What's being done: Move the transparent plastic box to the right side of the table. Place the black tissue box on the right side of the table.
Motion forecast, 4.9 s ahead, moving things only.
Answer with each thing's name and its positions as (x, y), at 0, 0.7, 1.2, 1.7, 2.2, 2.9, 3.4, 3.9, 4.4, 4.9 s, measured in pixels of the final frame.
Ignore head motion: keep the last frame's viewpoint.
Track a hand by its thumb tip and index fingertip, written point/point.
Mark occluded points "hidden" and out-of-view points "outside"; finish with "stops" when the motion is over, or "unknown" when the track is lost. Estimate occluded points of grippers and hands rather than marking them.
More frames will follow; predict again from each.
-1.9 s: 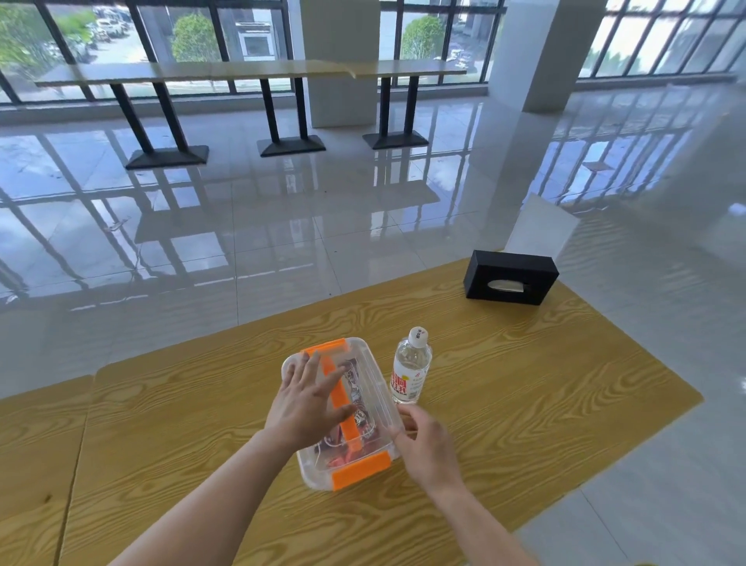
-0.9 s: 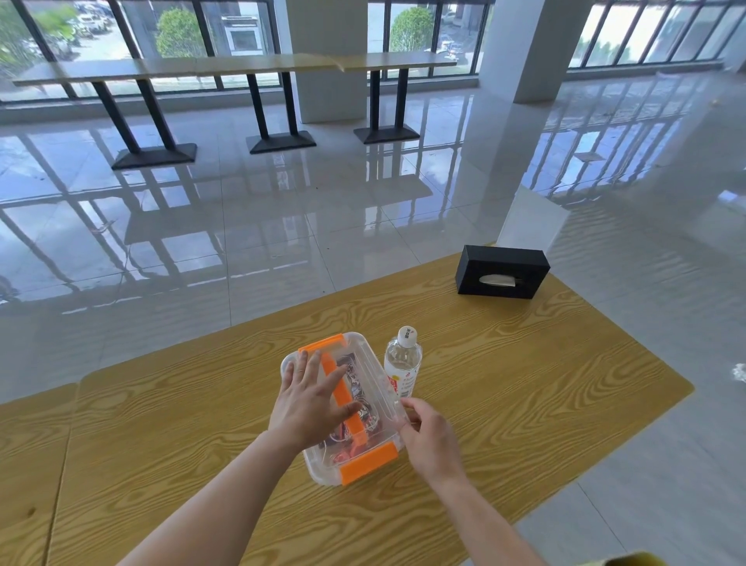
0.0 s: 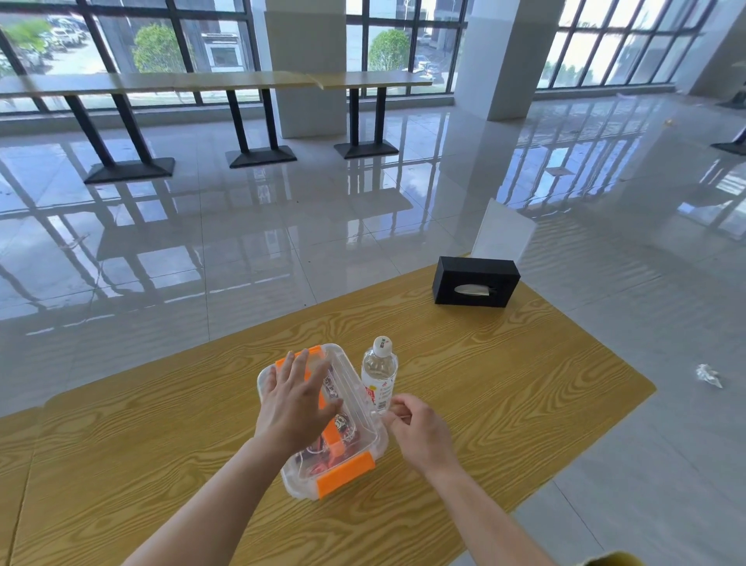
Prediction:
transparent plastic box with orange clips: (324, 420) (300, 406) stops
black tissue box: (476, 282) (476, 282) (476, 282) (476, 282) (476, 282) (476, 282) (474, 278) (477, 296) stops
left hand: (341, 395)/(329, 353) (371, 403)/(355, 359) (365, 431)/(344, 381) (449, 426)/(424, 381) (496, 375)/(468, 337) (480, 303)/(456, 282) (466, 269)/(436, 270) (446, 266)/(438, 271) (451, 278)/(438, 282) (455, 293)/(437, 288)
right hand: (384, 411)/(391, 395) (430, 406)/(438, 374) (452, 425)/(464, 388) (516, 398)/(514, 365) (559, 353)/(554, 327) (539, 289)/(535, 273) (511, 285)/(516, 259) (509, 279)/(506, 278) (509, 283)/(503, 286) (513, 301)/(509, 286)

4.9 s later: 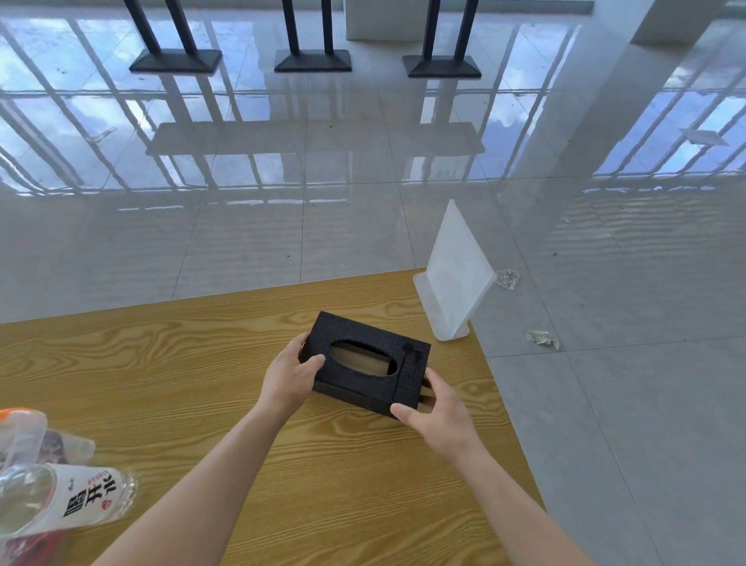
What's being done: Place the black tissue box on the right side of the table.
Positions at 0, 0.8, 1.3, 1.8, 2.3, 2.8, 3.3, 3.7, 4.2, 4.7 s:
black tissue box: (366, 363) (368, 356) (368, 350) (370, 337) (369, 326) (370, 321) stops
left hand: (319, 353)/(309, 333) (341, 389)/(319, 343) (342, 383)/(322, 343) (345, 369)/(323, 329) (344, 356)/(323, 318) (346, 352)/(324, 315) stops
right hand: (392, 405)/(417, 364) (417, 383)/(423, 338) (413, 373)/(429, 331) (417, 356)/(430, 318) (416, 342)/(424, 308) (418, 336)/(426, 302) (425, 334)/(423, 307) (436, 313)/(422, 294) (440, 306)/(426, 308) (437, 301)/(422, 293)

